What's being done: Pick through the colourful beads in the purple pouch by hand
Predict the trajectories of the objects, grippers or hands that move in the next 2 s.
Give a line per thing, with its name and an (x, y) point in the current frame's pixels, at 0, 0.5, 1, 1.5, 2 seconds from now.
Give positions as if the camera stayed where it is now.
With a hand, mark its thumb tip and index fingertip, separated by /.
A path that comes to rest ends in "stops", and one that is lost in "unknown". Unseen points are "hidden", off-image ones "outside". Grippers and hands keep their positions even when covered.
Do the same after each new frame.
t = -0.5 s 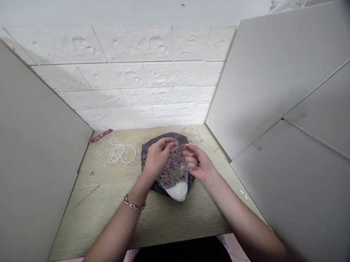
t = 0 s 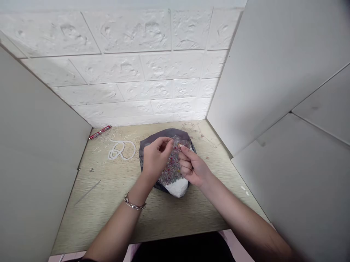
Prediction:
left hand: (173, 142)/(172, 144) (179, 150)/(179, 148) (179, 153)/(179, 152) stops

